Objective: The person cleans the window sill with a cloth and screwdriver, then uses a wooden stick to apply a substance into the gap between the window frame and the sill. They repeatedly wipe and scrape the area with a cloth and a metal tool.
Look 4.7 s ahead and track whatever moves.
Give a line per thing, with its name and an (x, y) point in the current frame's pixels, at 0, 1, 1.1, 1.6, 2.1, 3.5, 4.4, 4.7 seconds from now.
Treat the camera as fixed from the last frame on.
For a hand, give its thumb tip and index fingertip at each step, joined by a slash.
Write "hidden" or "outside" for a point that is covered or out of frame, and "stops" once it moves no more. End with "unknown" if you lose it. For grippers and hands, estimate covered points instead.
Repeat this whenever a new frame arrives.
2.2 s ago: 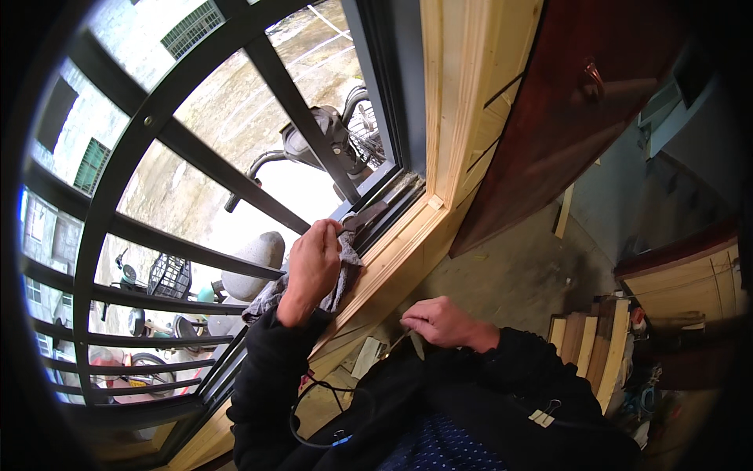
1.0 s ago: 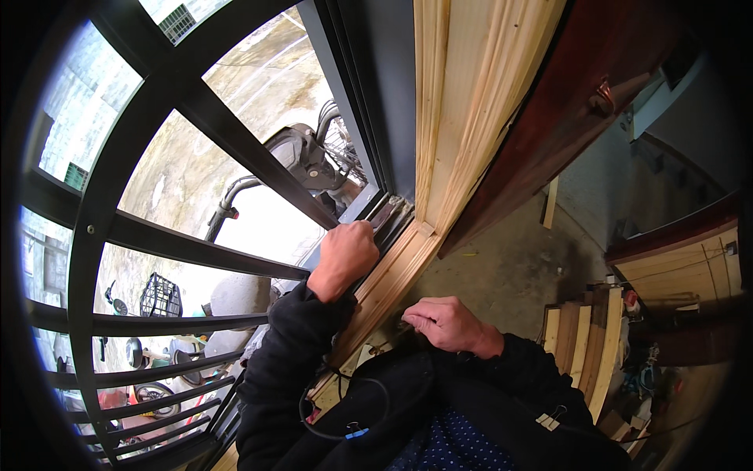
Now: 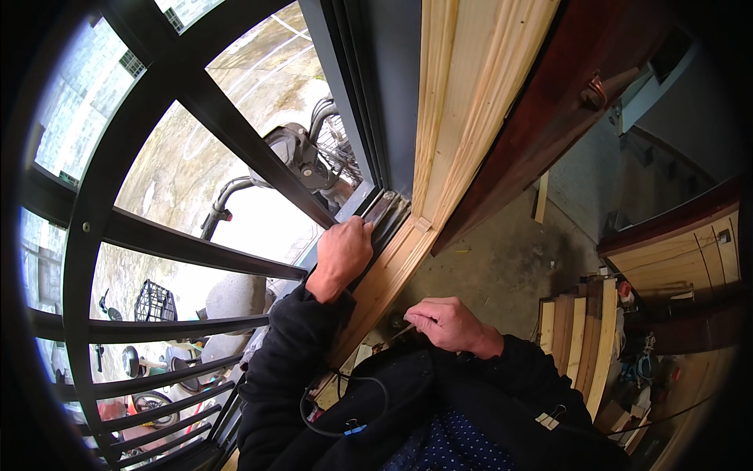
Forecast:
metal chisel with dark handle: (369, 219) (367, 220) (367, 220) (368, 220) (369, 221) (421, 279) (353, 228) (363, 219)
thin wooden stick: (401, 332) (403, 335) (403, 334) (406, 324) (425, 271) (492, 272) (461, 274) (461, 271)
left hand: (369, 224)/(358, 233) (368, 223)/(356, 233) (367, 223)/(356, 234) (368, 223)/(356, 234) (367, 225)/(357, 233) (420, 285)/(403, 292) (353, 234)/(341, 248) (363, 224)/(351, 238)
right hand: (409, 318)/(411, 317) (412, 319)/(413, 318) (411, 320)/(413, 318) (415, 309)/(416, 308) (446, 273)/(443, 271) (501, 285)/(501, 279) (477, 287)/(476, 282) (477, 286)/(476, 281)

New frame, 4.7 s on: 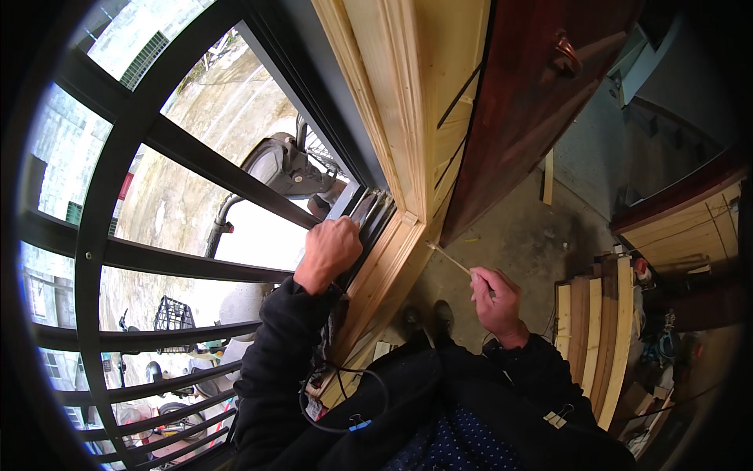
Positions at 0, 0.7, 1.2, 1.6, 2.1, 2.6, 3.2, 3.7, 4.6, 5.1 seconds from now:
metal chisel with dark handle: (355, 219) (359, 217) (355, 227) (360, 223) (362, 223) (361, 224) (362, 226) (363, 225) (385, 257) (380, 260)
thin wooden stick: (456, 263) (446, 254) (406, 220) (387, 208) (376, 208) (378, 206) (377, 208) (375, 217) (402, 253) (429, 258)
left hand: (356, 224)/(346, 239) (360, 223)/(348, 237) (354, 234)/(345, 249) (359, 231)/(350, 245) (362, 230)/(351, 245) (361, 231)/(350, 246) (361, 234)/(349, 250) (361, 233)/(350, 249) (381, 266)/(367, 273) (377, 269)/(361, 281)
right hand: (474, 277)/(473, 271) (463, 269)/(462, 262) (422, 240)/(420, 229) (397, 225)/(392, 213) (379, 229)/(373, 216) (385, 228)/(378, 212) (387, 232)/(378, 216) (388, 239)/(378, 224) (416, 288)/(413, 275) (476, 284)/(478, 273)

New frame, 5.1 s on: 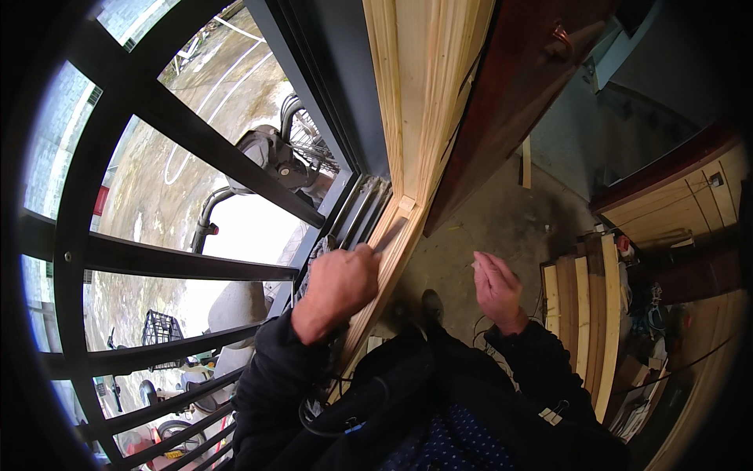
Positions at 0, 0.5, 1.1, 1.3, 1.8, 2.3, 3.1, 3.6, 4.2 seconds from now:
metal chisel with dark handle: (379, 247) (354, 232) (369, 210) (367, 208) (366, 208) (366, 227) (371, 242) (348, 211) (355, 204)
thin wooden stick: (429, 241) (452, 244) (418, 226) (399, 212) (397, 209) (409, 220) (443, 234) (459, 240) (450, 235)
left hand: (377, 257)/(360, 271) (352, 243)/(338, 259) (370, 217)/(357, 230) (371, 216)/(357, 229) (370, 217)/(356, 228) (367, 235)/(352, 246) (370, 248)/(356, 266) (342, 226)/(337, 236) (356, 209)/(343, 222)
right hand: (474, 265)/(476, 254) (462, 268)/(461, 255) (434, 257)/(433, 243) (413, 239)/(410, 225) (411, 239)/(410, 225) (423, 253)/(423, 237) (476, 263)/(476, 251) (471, 263)/(470, 251) (462, 259)/(462, 246)

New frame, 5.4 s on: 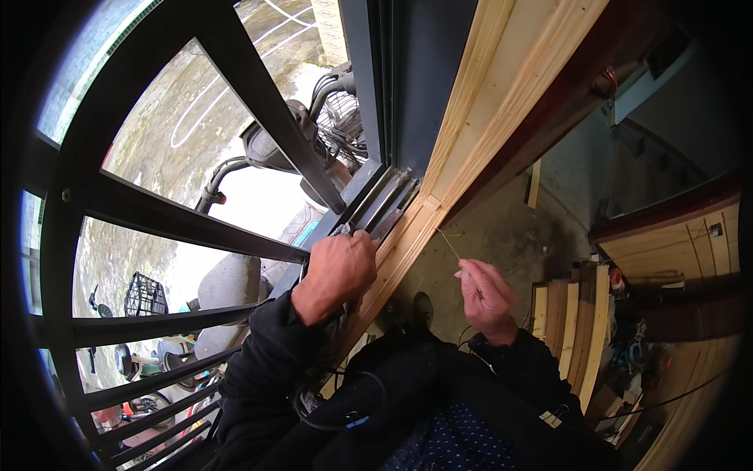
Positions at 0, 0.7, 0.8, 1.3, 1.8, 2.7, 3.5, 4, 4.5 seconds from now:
metal chisel with dark handle: (376, 234) (374, 203) (382, 195) (378, 202) (378, 197) (382, 196) (415, 248) (381, 221) (396, 199)
left hand: (375, 243)/(357, 256) (364, 222)/(359, 230) (373, 212)/(368, 220) (379, 208)/(364, 218) (367, 212)/(364, 218) (383, 199)/(369, 211) (412, 260)/(392, 265) (380, 229)/(362, 246) (386, 215)/(380, 221)

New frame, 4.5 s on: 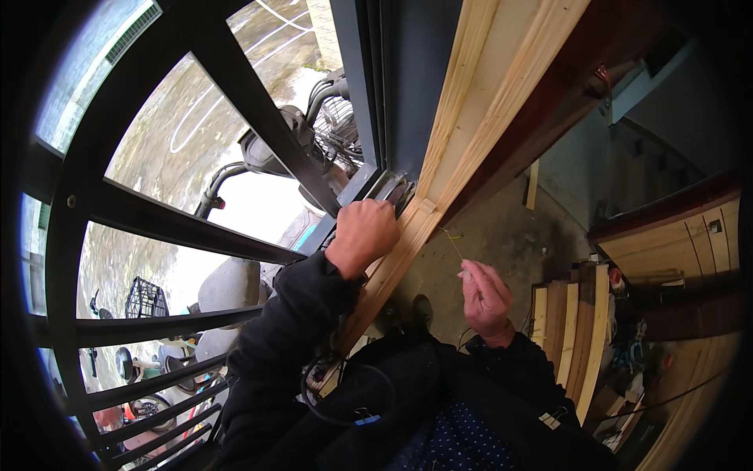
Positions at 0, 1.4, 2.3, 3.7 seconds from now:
metal chisel with dark handle: (393, 203) (386, 246) (351, 246) (346, 237)
thin wooden stick: (455, 247) (460, 245) (392, 243) (377, 241)
left hand: (383, 218)/(377, 225) (384, 254)/(368, 267) (347, 255)/(331, 267) (342, 248)/(325, 262)
right hand: (464, 274)/(466, 261) (472, 273)/(473, 260) (391, 269)/(386, 258) (356, 276)/(360, 273)

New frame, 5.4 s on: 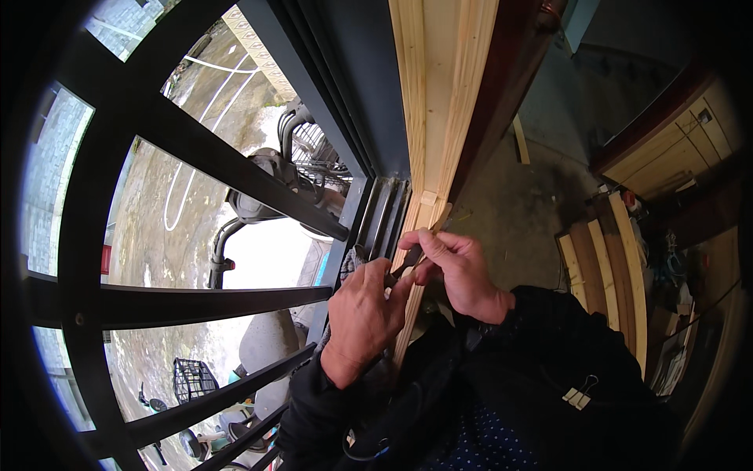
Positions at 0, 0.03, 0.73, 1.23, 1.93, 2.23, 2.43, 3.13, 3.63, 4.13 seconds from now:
metal chisel with dark handle: (413, 254) (417, 254) (430, 255) (435, 246) (435, 260) (436, 257) (433, 257) (441, 264) (450, 259) (450, 259)
thin wooden stick: (438, 224) (442, 223) (453, 228) (451, 223) (411, 251) (415, 263) (417, 259) (387, 249) (396, 224) (402, 211)
left hand: (402, 279)/(385, 274) (401, 278)/(385, 268) (414, 285)/(398, 248) (408, 287)/(393, 250) (387, 288)/(393, 269) (397, 291)/(397, 274) (399, 289)/(396, 285) (369, 274)/(369, 290) (388, 234)/(384, 251) (395, 226)/(397, 244)
right hand: (423, 234)/(400, 246) (428, 231)/(404, 242) (432, 242)/(416, 248) (446, 222)/(428, 235) (426, 234)/(424, 256) (429, 230)/(421, 256) (427, 232)/(417, 254) (424, 254)/(424, 267) (440, 239)/(435, 251) (440, 239)/(435, 252)

